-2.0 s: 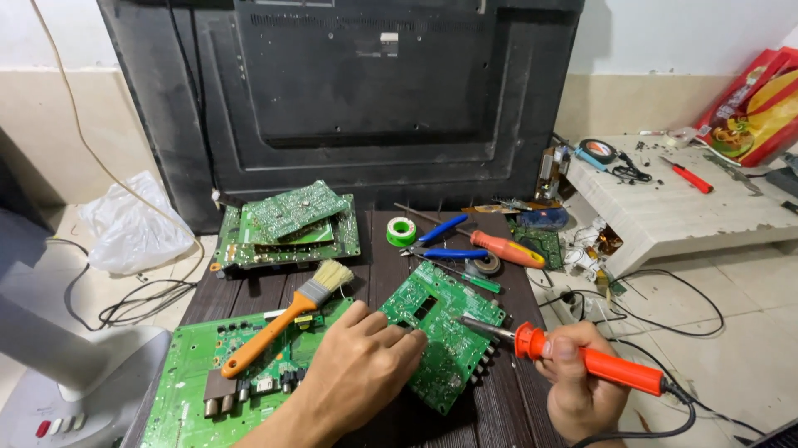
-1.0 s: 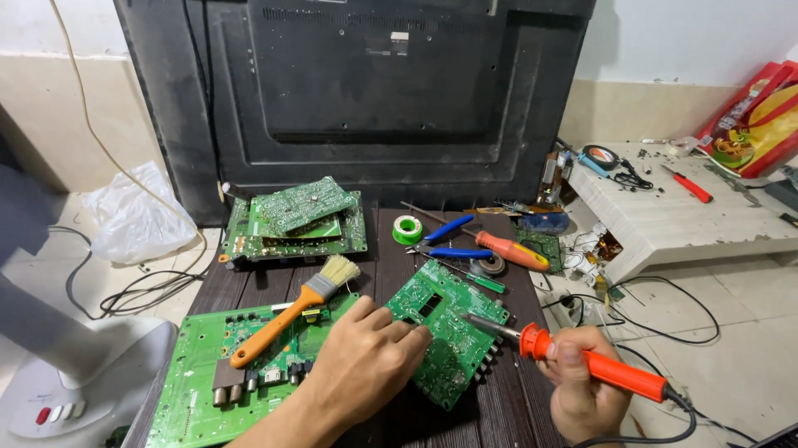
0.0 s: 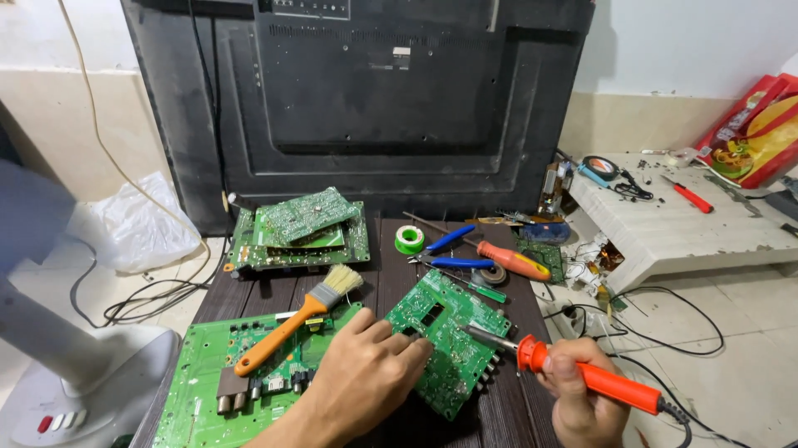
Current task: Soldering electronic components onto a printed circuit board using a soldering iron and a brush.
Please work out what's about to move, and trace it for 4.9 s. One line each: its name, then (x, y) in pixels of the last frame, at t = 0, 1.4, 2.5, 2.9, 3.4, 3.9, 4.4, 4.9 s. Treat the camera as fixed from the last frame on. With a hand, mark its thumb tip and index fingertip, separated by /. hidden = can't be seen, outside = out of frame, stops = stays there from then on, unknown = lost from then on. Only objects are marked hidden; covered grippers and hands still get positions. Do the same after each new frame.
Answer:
orange soldering iron: (562, 365) (546, 370) stops
left hand: (423, 344)/(404, 365) (423, 339)/(400, 355) (415, 336)/(396, 360) (408, 335)/(396, 361) stops
right hand: (563, 356)/(550, 368) (542, 368)/(532, 370) (537, 369)/(526, 368) (540, 370)/(528, 369) stops

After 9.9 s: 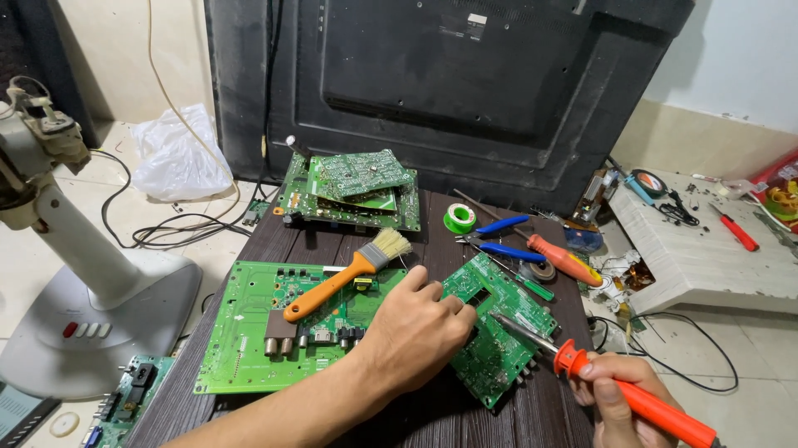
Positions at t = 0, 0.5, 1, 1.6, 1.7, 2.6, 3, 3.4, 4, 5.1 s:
orange soldering iron: (600, 378) (603, 378) (617, 374) (621, 357) (617, 358) (619, 365) (628, 368) stops
left hand: (447, 314)/(440, 335) (447, 313)/(440, 335) (454, 306)/(444, 322) (445, 278)/(423, 296) (434, 275)/(416, 290) (456, 292)/(447, 296) (470, 307)/(476, 297) stops
right hand: (602, 373)/(590, 370) (608, 373)/(596, 373) (627, 372)/(615, 367) (608, 361)/(612, 352) (601, 361)/(607, 352) (618, 371)/(605, 358) (624, 376)/(610, 363) stops

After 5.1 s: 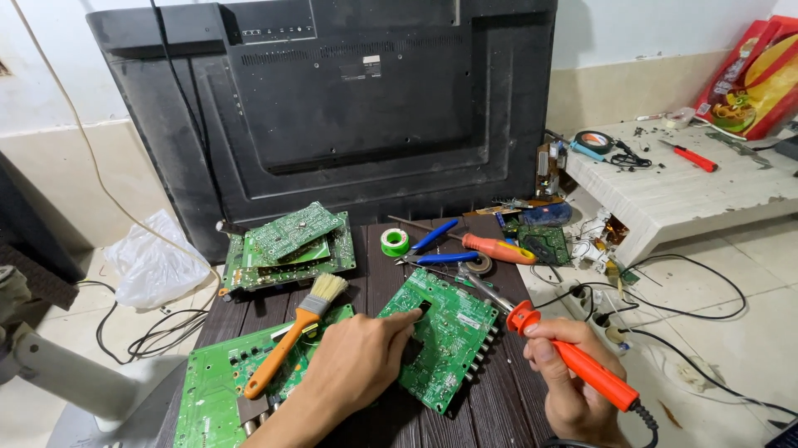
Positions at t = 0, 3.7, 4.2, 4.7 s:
thin piece of solder wire: hidden (399, 340) (391, 321) (383, 333)
left hand: (407, 327)/(417, 313) (383, 363)/(380, 354) (376, 332)/(376, 325) (368, 324)/(369, 320)

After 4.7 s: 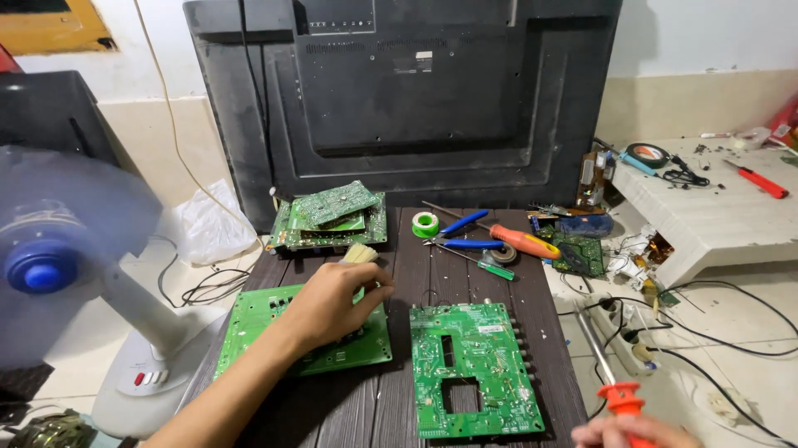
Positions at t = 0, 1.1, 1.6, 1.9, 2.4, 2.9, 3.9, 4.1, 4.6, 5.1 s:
left hand: (389, 290)/(391, 287) (385, 304)/(380, 303) (388, 308)/(381, 309) (388, 309)/(380, 310) (389, 309)/(382, 311) (389, 310)/(381, 312) (417, 352)/(423, 331) (416, 346)/(420, 334) stops

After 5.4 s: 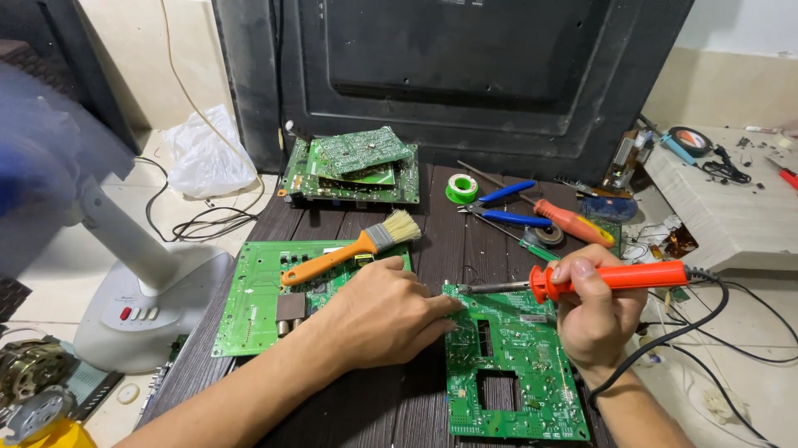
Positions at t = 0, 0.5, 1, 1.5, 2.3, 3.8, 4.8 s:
orange soldering iron: (571, 281) (574, 280) (574, 281) (573, 281) (573, 282) (593, 279) (627, 269)
left hand: (451, 325)/(453, 307) (451, 329)/(444, 308) (450, 328)/(429, 314) (448, 330)/(430, 313) (450, 330)/(431, 313) (449, 294)/(435, 287) (429, 271)/(412, 270)
right hand: (579, 267)/(559, 283) (581, 267)/(560, 280) (581, 268)/(560, 282) (581, 268)/(561, 282) (582, 269)/(561, 282) (603, 269)/(578, 280) (644, 257)/(616, 261)

